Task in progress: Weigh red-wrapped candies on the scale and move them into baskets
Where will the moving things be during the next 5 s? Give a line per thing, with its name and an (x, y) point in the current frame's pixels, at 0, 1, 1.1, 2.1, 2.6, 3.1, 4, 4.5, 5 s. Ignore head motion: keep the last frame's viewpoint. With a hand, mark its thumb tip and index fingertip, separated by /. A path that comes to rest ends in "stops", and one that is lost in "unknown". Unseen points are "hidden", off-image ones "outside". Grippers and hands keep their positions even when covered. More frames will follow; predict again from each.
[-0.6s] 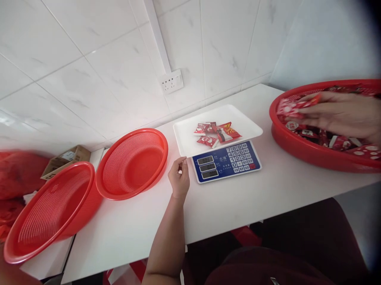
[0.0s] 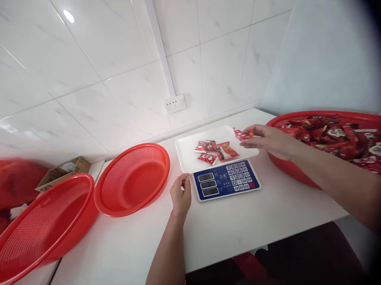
red and white candy packet: (241, 135) (236, 135) (250, 130) hidden hidden hidden hidden hidden hidden
red and orange candy packet: (227, 150) (234, 149) (246, 144) hidden hidden hidden hidden hidden hidden
red packet with round white logo: hidden hidden hidden hidden (295, 127) (232, 144) (223, 153) stops
left hand: (187, 178)/(189, 175) (187, 178)/(188, 175) (187, 179)/(188, 175) (188, 178)/(188, 174) (189, 178)/(189, 175) (190, 179)/(192, 175) (186, 178)/(184, 171) (182, 176)/(179, 170) (187, 176)/(184, 171)
right hand: (244, 140)/(244, 135) (228, 142)/(230, 138) (235, 138)/(239, 136) (313, 137)/(302, 138) (296, 130)/(299, 131) (235, 136)/(233, 137) (273, 173)/(268, 167) (288, 164)/(282, 157) (299, 156)/(279, 152)

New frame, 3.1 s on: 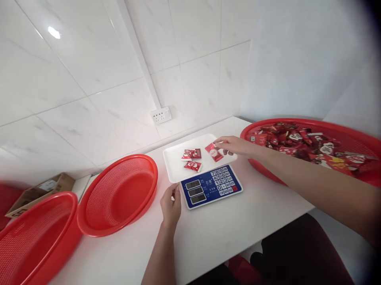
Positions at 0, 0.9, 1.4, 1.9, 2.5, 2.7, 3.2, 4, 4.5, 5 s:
red packet with round white logo: (214, 152) (207, 161) stops
left hand: (177, 188)/(179, 185) (174, 187)/(172, 181) (170, 185)/(167, 180) (174, 186)/(172, 181) (173, 186)/(173, 183) (174, 186)/(174, 184) (173, 185)/(172, 183) (175, 186)/(175, 183) (83, 219)/(85, 214) (150, 191)/(153, 190)
right hand: (216, 145)/(214, 145) (250, 176)/(246, 171) (260, 168)/(256, 161) (270, 159)/(255, 156) (310, 141)/(299, 135) (288, 149)/(273, 145) unknown

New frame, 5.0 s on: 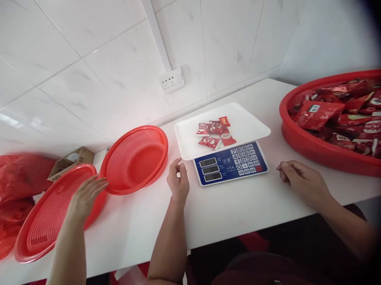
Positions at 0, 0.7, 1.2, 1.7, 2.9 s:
red packet with round white logo: (227, 139) (227, 139) (227, 139) (227, 139) (201, 123)
red candy with white lettering: (209, 142) (209, 142) (209, 142) (174, 134) hidden
small red and yellow candy: (224, 121) (224, 121) (224, 121) (224, 121) (203, 118)
left hand: (159, 168)/(163, 167) (203, 160)/(195, 149) (231, 148)/(216, 123) (181, 133)/(177, 128) (205, 118)/(200, 117)
right hand: (279, 163)/(277, 171) (272, 167)/(268, 171) (275, 169)/(269, 174) stops

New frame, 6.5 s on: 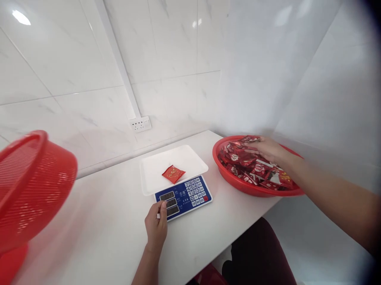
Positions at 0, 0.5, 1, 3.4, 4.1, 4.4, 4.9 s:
red packet with gold print: (250, 140) (188, 170) stops
dark red square packet: hidden hidden hidden hidden hidden (205, 172) (206, 225)
left hand: (164, 204)/(167, 204) (158, 203)/(163, 204) (154, 203)/(159, 203) (133, 200)/(135, 200) (134, 200)/(137, 201) (135, 200)/(138, 202) (212, 233)/(207, 226)
right hand: (243, 145)/(244, 141) (181, 156)/(180, 154) (181, 158)/(177, 147) (240, 161)/(235, 156) (201, 154)/(205, 157) (185, 161)/(185, 157) (203, 209)/(200, 207)

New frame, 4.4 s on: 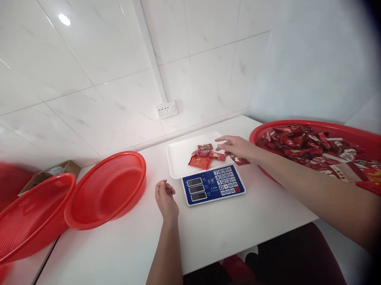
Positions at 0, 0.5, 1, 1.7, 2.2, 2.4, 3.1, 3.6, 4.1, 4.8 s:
dark red square packet: (239, 160) (239, 215) (232, 218) (235, 218) (237, 212) (235, 212) (237, 215) (236, 215) (235, 218) (234, 220)
small red and white candy: hidden hidden hidden (231, 212) (199, 175) (185, 155) (181, 153) (181, 153) (181, 153) (189, 153)
left hand: (164, 181)/(166, 182) (247, 224)/(239, 216) (238, 217)/(228, 205) (236, 215)/(232, 210) (206, 177)/(205, 173) (189, 156)/(189, 152) (212, 225)/(214, 224) (212, 224)/(215, 223) (212, 187)/(198, 158) (199, 164)/(193, 154)
right hand: (215, 146)/(214, 143) (237, 199)/(232, 195) (232, 214)/(221, 201) (234, 217)/(224, 196) (235, 208)/(227, 193) (235, 210)/(225, 196) (232, 213)/(227, 204) (229, 214)/(225, 208) (230, 215)/(223, 210) (232, 217)/(225, 214)

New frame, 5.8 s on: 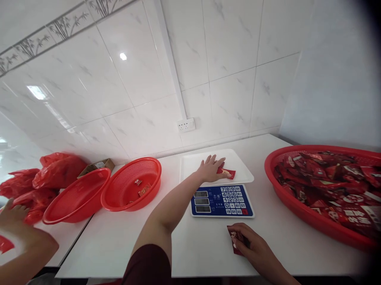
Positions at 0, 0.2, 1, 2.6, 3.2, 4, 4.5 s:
red packet with gold print: (227, 173) (225, 168) (150, 167) hidden hidden hidden hidden
dark red candy: (217, 163) (217, 163) (146, 166) hidden hidden hidden hidden
dark red square packet: (236, 240) (236, 239) (237, 240) (209, 157) stops
red candy with dark logo: hidden hidden hidden hidden (294, 160) (218, 167) (218, 167)
left hand: (230, 176)/(224, 159) (233, 171)/(227, 166) (154, 162)/(153, 164) (182, 194)/(186, 189) (182, 193)/(186, 190) (177, 190)/(181, 187) (179, 191)/(183, 188)
right hand: (232, 236)/(226, 231) (233, 236)/(227, 231) (231, 236)/(227, 232) (292, 189)/(285, 184) (285, 164)/(288, 159) (276, 160)/(275, 155) (290, 176)/(289, 174)

